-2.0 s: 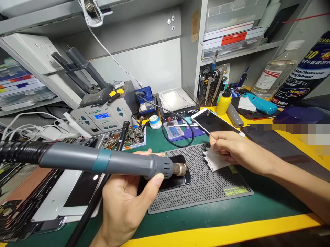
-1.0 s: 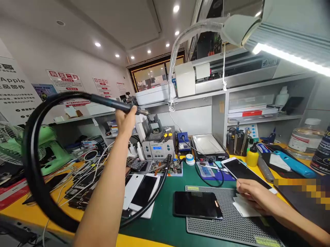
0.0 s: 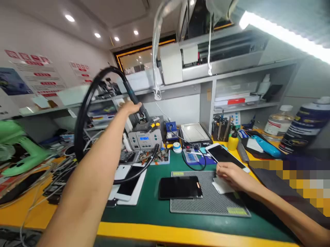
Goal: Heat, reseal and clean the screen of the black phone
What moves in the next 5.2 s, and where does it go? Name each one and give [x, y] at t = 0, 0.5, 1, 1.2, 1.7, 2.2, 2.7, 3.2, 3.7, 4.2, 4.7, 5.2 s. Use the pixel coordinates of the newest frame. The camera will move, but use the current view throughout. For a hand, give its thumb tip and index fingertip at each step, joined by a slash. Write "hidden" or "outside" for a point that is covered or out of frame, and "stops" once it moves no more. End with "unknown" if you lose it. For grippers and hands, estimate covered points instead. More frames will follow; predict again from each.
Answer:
gray hot air gun with black hose: [141, 105] [153, 119] [153, 119] [153, 119] [153, 119] [153, 119] hidden hidden hidden hidden hidden hidden
right hand: [216, 174]/[223, 176] [210, 188]/[204, 190] [209, 188]/[198, 186] [210, 188]/[199, 186] [210, 189]/[199, 186] [210, 187]/[199, 184] [211, 187]/[199, 185] [210, 186]/[199, 184] [210, 187]/[199, 185] stops

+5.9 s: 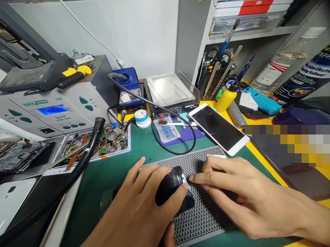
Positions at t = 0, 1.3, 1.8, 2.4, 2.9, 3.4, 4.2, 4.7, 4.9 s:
black phone: [162, 196] [163, 197] [161, 197] [160, 197] [160, 197] [158, 198] [160, 201] stops
left hand: [175, 215]/[187, 188] [172, 211]/[186, 186] [169, 209]/[177, 183] [167, 202]/[172, 182] [163, 204]/[169, 186] [163, 202]/[169, 184] [161, 210]/[173, 185] [165, 212]/[175, 185] [166, 214]/[176, 192]

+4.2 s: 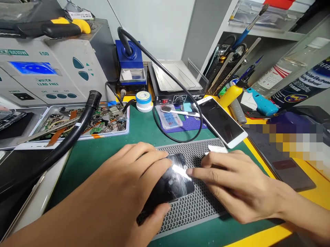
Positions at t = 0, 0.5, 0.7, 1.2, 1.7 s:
left hand: [161, 194]/[176, 170] [165, 196]/[177, 170] [165, 198]/[177, 177] [166, 200]/[179, 180] [162, 200]/[182, 176]
right hand: [209, 177]/[189, 173] [185, 182]/[198, 179] [185, 182]/[200, 181] [187, 177]/[198, 178] [185, 178]/[197, 176]

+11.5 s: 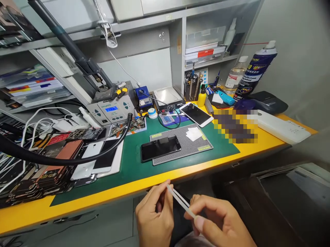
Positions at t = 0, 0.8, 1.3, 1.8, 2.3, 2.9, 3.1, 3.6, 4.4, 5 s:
thin white tape roll: [183, 204] [185, 205] [192, 217] [195, 221] [198, 222] [197, 223] [197, 225] [196, 210] [212, 215] [211, 219]
left hand: [171, 191]/[174, 185] [175, 200]/[177, 190] [184, 222]/[193, 212] [187, 224]/[194, 215] [188, 228]/[198, 216] [190, 228]/[198, 219] [192, 230]/[200, 219] [193, 230]/[196, 207] [193, 225]/[202, 223] [189, 224]/[193, 234]

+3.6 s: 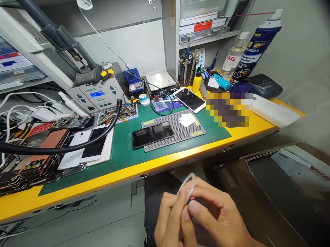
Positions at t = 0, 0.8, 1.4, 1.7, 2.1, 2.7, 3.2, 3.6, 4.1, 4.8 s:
thin white tape roll: [186, 191] [202, 194] [200, 198] [200, 202] [205, 207] [210, 207] [208, 200] [205, 194] [203, 184] [207, 160]
left hand: [182, 208]/[185, 188] [183, 204]/[191, 202] [179, 203]/[183, 212] [180, 209]/[180, 213] [184, 212]/[183, 212] [170, 169]/[174, 160] [157, 135]/[154, 125] [157, 133]/[152, 129] [157, 131]/[152, 128] [153, 132]/[154, 137]
right hand: [191, 204]/[183, 205] [195, 212]/[197, 224] [194, 214]/[199, 225] [193, 216]/[203, 230] [195, 203]/[190, 200] [200, 193]/[199, 205] [201, 181]/[200, 194] [197, 174]/[194, 186] [196, 164]/[195, 177] [207, 142]/[200, 153]

